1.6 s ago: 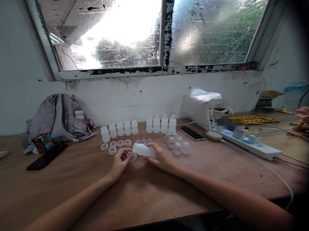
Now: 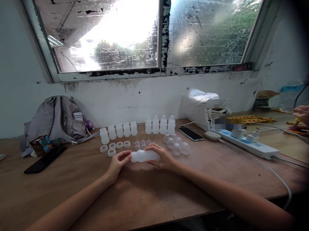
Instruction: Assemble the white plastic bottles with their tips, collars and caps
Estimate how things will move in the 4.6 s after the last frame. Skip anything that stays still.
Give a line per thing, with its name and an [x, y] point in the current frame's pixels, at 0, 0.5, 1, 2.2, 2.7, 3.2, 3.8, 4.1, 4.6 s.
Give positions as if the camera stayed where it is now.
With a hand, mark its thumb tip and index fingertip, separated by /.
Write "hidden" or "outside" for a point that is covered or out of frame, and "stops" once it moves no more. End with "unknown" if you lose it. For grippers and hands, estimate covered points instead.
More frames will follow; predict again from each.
white plastic bottle: [147, 156] [146, 156] [146, 157] [148, 159] [138, 161] [128, 163] [130, 166] [132, 168] [132, 170]
white collar with clear tip: [133, 157] [133, 156] [133, 157] [133, 157] [129, 149] [130, 148] [137, 153] [139, 155] [141, 158]
clear dome cap: [176, 149] [176, 149] [176, 149] [176, 149] [176, 149] [176, 149] [149, 141] [146, 146] [144, 155]
left hand: [131, 156]/[132, 152] [134, 160]/[134, 151] [132, 157]/[132, 151] [134, 159]/[132, 150] [130, 154]/[135, 152] [125, 150]/[132, 155] [132, 154]/[134, 157] [134, 156]/[135, 158] [136, 159]/[136, 160]
right hand: [148, 162]/[145, 151] [147, 159]/[145, 153] [146, 156]/[145, 156] [150, 149]/[147, 157] [142, 163]/[139, 157] [173, 140]/[178, 139] [156, 143]/[152, 136] [152, 145]/[150, 141] [149, 152]/[145, 149]

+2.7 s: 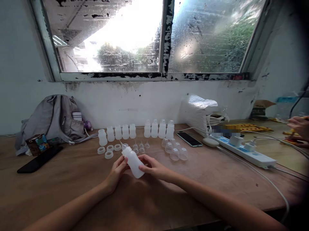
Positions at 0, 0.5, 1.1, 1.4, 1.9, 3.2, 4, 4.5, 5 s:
white plastic bottle: [136, 165] [125, 166] [128, 170] [129, 172] [130, 174] [139, 130] stops
white collar with clear tip: [127, 152] [128, 151] [134, 157] [136, 159] [139, 162] [143, 121] hidden hidden [139, 124]
clear dome cap: [175, 154] [175, 154] [148, 145] [145, 150] [142, 159] [144, 119] [139, 121] stops
white screw collar: [109, 154] [109, 154] [109, 154] [109, 154] [109, 154] [109, 154] [110, 153] [110, 152] [127, 165]
left hand: [128, 157]/[133, 156] [123, 153]/[130, 158] [130, 157]/[132, 160] [132, 160]/[133, 162] [134, 163]/[134, 164] [123, 153]/[125, 152] [115, 149]/[116, 148] [113, 153]/[114, 149] [126, 169]/[131, 167]
right hand: [140, 167]/[137, 161] [171, 145]/[176, 145] [155, 147]/[151, 141] [151, 149]/[149, 146] [147, 157]/[144, 153] [144, 120]/[142, 117] [141, 123]/[138, 120] [142, 123]/[138, 118] [145, 154]/[141, 151]

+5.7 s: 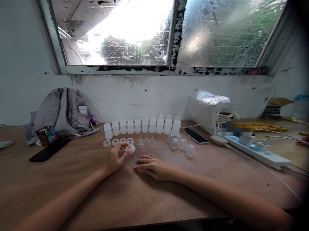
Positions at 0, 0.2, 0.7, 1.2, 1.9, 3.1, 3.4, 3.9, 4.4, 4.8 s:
white screw collar: [130, 149] [132, 155] [137, 163] [141, 161] [144, 155] [137, 148] [126, 141] [127, 143] stops
clear silicone tip: [135, 164] [135, 164] [137, 163] [141, 160] [144, 155] [136, 148] [126, 141] [126, 143] stops
left hand: [130, 151]/[130, 146] [132, 158]/[135, 151] [136, 165]/[139, 156] [139, 155]/[139, 157] [140, 162]/[143, 150] [132, 150]/[136, 144] [123, 143]/[124, 138] [124, 145]/[125, 140] stops
right hand: [144, 169]/[135, 166] [146, 164]/[137, 163] [149, 159]/[142, 160] [145, 164]/[142, 157] [144, 154]/[147, 153] [136, 148]/[137, 145] [132, 135]/[132, 130] [140, 127]/[140, 125] [140, 131]/[140, 129] [138, 131]/[140, 125]

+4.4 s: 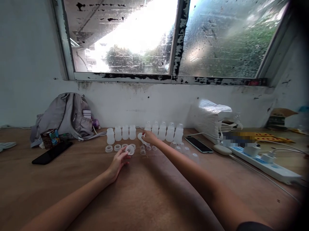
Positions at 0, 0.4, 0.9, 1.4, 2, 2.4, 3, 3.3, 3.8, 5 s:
white screw collar: [130, 150] [130, 151] [135, 156] [136, 156] [134, 155] [132, 156] [131, 156] [131, 156] [128, 156] [143, 175]
clear silicone tip: [129, 150] [129, 151] hidden hidden [129, 156] hidden hidden hidden hidden [142, 176]
white plastic bottle: [141, 137] [141, 132] [148, 151] [152, 151] [149, 154] [146, 155] [146, 157] [147, 157] [145, 157] [148, 153]
left hand: [128, 152]/[128, 147] [128, 152]/[129, 147] [133, 156]/[135, 151] [136, 159]/[136, 154] [135, 160]/[132, 152] [132, 155]/[132, 150] [132, 157]/[132, 151] [131, 155]/[131, 154] [130, 150]/[131, 157] [141, 173]/[140, 158]
right hand: [143, 138]/[142, 135] [141, 137]/[143, 131] [145, 159]/[146, 149] [149, 158]/[154, 142] [154, 159]/[150, 147] [150, 161]/[148, 152] [151, 163]/[148, 152] [151, 166]/[148, 151] [149, 165]/[148, 151] [150, 159]/[150, 149]

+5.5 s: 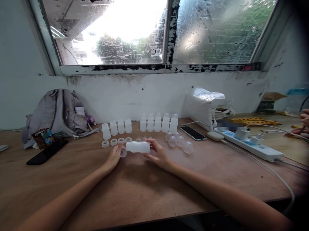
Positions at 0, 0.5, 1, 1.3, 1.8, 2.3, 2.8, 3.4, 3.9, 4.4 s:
left hand: [121, 143]/[126, 151] [130, 155]/[130, 146] [127, 148]/[127, 151] [125, 147]/[125, 153] [128, 153]/[127, 145] [128, 150]/[125, 154] [128, 155]/[129, 146] [131, 155]/[131, 147] [130, 153]/[130, 144] [128, 151]/[130, 147]
right hand: [145, 154]/[145, 142] [144, 157]/[142, 146] [145, 155]/[144, 144] [144, 156]/[144, 145] [146, 154]/[144, 145] [146, 159]/[145, 146] [146, 147]/[145, 149] [146, 147]/[145, 147] [147, 147]/[144, 146] [145, 154]/[143, 144]

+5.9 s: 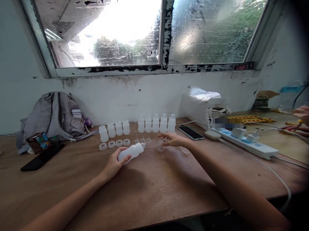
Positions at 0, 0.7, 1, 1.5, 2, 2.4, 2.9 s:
white screw collar: [140, 148] [138, 147] [138, 150] [135, 155] [136, 119] [135, 121] [133, 122]
clear silicone tip: [143, 146] [142, 145] [142, 148] [140, 154] hidden hidden hidden
white plastic bottle: [128, 153] [127, 154] [126, 155] [124, 160] [133, 128] stops
clear dome cap: [161, 146] [144, 144] [143, 148] [140, 154] [138, 116] [135, 117] [133, 118]
left hand: [130, 155]/[129, 151] [127, 152]/[128, 152] [126, 152]/[126, 151] [120, 153]/[120, 159] [124, 150]/[122, 141] [121, 153]/[119, 143] [113, 149]/[107, 142]
right hand: [161, 144]/[160, 138] [150, 140]/[147, 141] [148, 145]/[143, 144] [145, 152]/[140, 151] [138, 118]/[136, 114] [135, 118]/[134, 115] [133, 119]/[131, 116]

